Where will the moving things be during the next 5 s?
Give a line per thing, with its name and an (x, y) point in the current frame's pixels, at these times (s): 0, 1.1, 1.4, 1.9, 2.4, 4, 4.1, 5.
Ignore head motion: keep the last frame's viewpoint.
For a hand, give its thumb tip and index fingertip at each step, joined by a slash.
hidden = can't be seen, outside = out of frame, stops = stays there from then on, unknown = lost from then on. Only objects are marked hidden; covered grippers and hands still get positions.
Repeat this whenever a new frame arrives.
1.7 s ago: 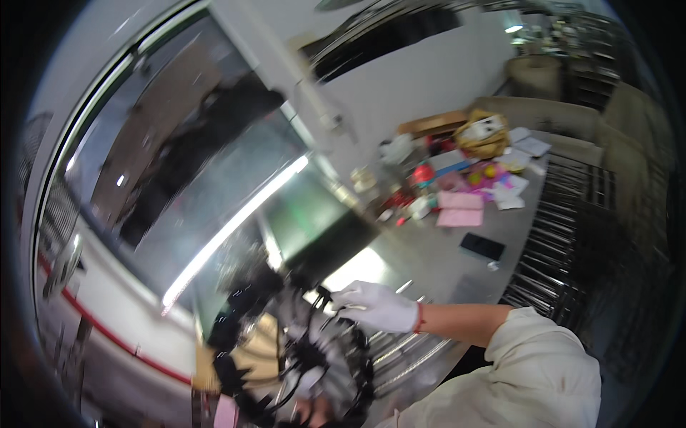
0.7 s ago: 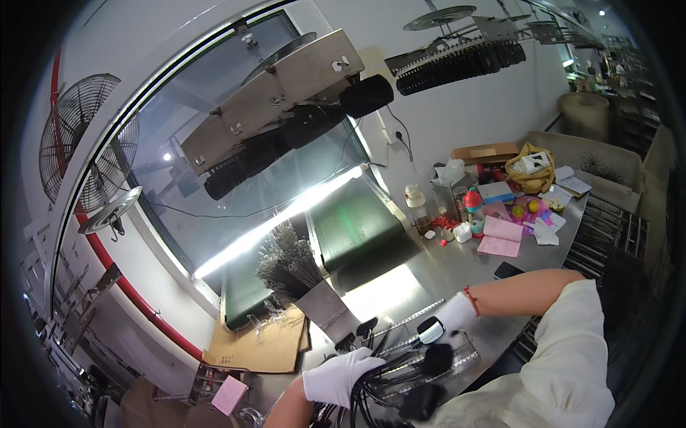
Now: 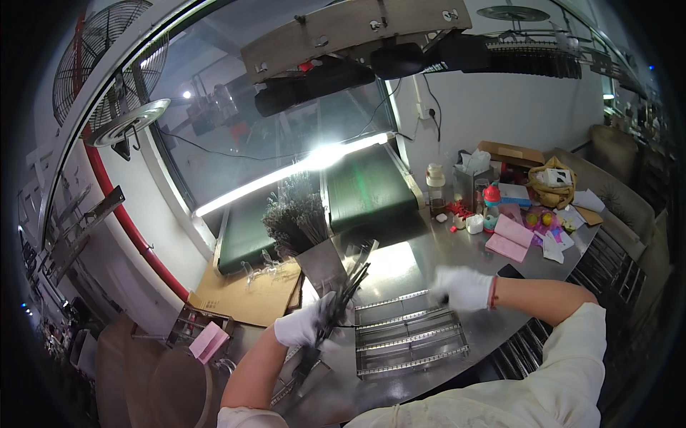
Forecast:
black spoked plastic sprue with lenses: (327, 319) (360, 313) (358, 337) (338, 288) (349, 277) (367, 303) (374, 301) (348, 300)
small pile of black lenses: hidden (449, 322) (465, 307) (479, 293) (489, 292) stops
left hand: (338, 329)/(354, 310) (370, 331)/(371, 284) (368, 355)/(394, 327) (345, 294)/(329, 252) (377, 306)/(375, 295) (370, 289)/(367, 273) (382, 293)/(373, 271) (365, 296)/(349, 279)
right hand: (434, 301)/(422, 295) (453, 329)/(441, 329) (391, 302)/(379, 283) (478, 302)/(479, 293) (397, 367)/(386, 360) (390, 330)/(380, 334) (383, 341)/(377, 329) (367, 319)/(361, 314)

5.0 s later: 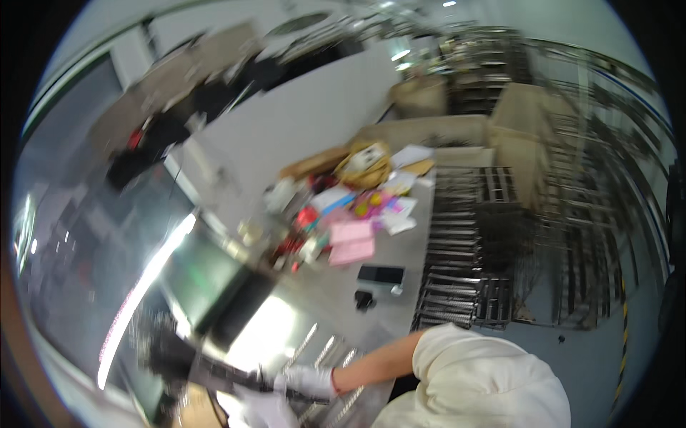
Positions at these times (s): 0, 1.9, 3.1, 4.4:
stack of black lenses: hidden hidden (315, 388) (302, 346)
left hand: (261, 375)/(240, 366) (341, 386)/(353, 389) (335, 404)/(337, 394) (308, 400)/(306, 393)
right hand: (280, 390)/(273, 388) (340, 372)/(335, 370) (328, 395)/(304, 388) (312, 356)/(294, 348)

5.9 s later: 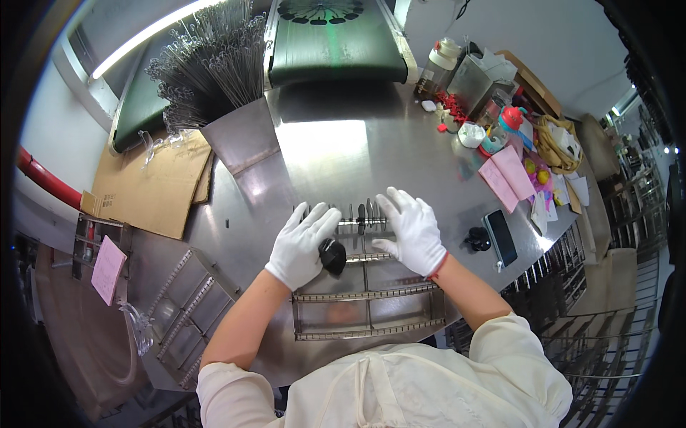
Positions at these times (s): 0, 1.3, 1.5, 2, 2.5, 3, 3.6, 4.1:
slotted metal rack: (368, 278) (368, 278) (368, 278) (368, 278) (382, 252) (386, 259) (373, 271) (372, 270)
left hand: (326, 245)/(343, 215) (347, 250)/(355, 204) (342, 246)/(352, 199) (392, 251)/(407, 209) (346, 247)/(355, 202) (366, 233)/(367, 192) (413, 227)/(411, 187) (312, 234)/(306, 194)
right hand: (379, 241)/(383, 195) (404, 237)/(396, 216) (423, 235)/(416, 209) (407, 238)/(412, 203) (375, 325)/(381, 316) (374, 329)/(382, 320) (370, 335)/(381, 323) (376, 340)/(387, 329)

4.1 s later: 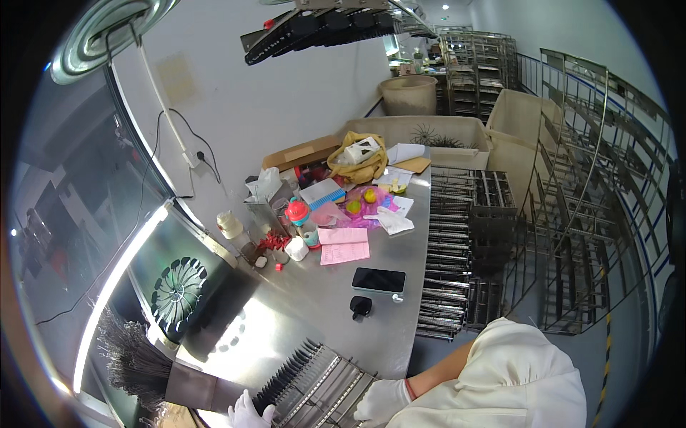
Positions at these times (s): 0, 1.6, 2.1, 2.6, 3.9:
slotted metal rack: (322, 394) (321, 386) (321, 390) (334, 399) (363, 395)
right hand: (365, 427)/(369, 413) (370, 422)/(373, 411) (371, 422)/(366, 413) (387, 417)/(387, 405) (422, 404)/(412, 394)

